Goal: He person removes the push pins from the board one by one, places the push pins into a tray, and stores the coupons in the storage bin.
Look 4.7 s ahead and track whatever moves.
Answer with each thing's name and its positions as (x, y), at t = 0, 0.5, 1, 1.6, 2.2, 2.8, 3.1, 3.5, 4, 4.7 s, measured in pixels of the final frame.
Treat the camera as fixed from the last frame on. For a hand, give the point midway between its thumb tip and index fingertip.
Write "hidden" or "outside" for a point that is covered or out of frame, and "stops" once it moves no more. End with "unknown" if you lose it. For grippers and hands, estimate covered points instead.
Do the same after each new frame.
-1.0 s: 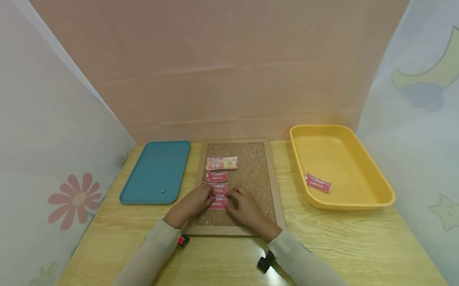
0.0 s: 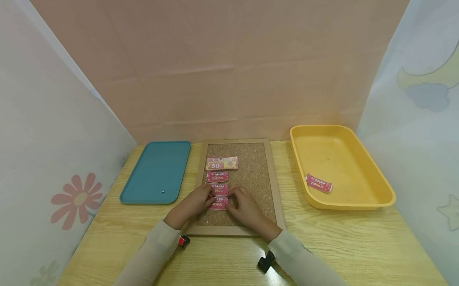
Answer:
pink coupon: (218, 203) (217, 203) (218, 204) (218, 204) (227, 204) (254, 193) (266, 189) (287, 180) (308, 178) (325, 177)
left hand: (218, 200) (218, 199) (217, 199) (216, 198) (211, 193) (203, 197) (198, 196) (188, 193) (178, 187) (167, 190)
right hand: (229, 203) (229, 206) (228, 205) (228, 204) (242, 203) (272, 197) (285, 192) (307, 185) (327, 183) (348, 182)

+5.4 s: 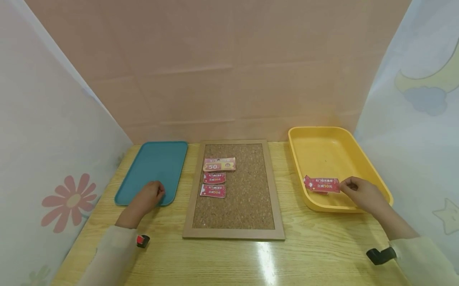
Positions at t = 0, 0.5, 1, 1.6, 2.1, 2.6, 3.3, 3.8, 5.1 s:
pink coupon: (322, 185) (324, 192) stops
left hand: (164, 195) (165, 196) (169, 193) (190, 190) (202, 191) (211, 191) (218, 191) stops
right hand: (346, 188) (345, 191) (343, 187) (317, 185) (285, 191) (262, 192) (239, 190) (234, 188) (226, 188)

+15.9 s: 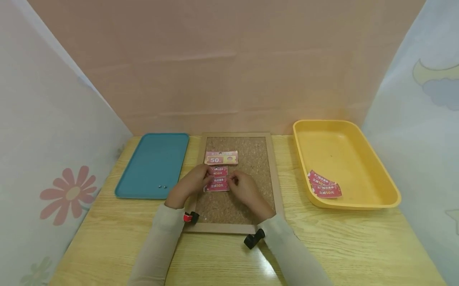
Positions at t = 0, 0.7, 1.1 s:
pink coupon: (217, 184) (230, 173) (246, 161)
left hand: (215, 178) (200, 168) (186, 164)
right hand: (230, 181) (247, 170) (264, 160)

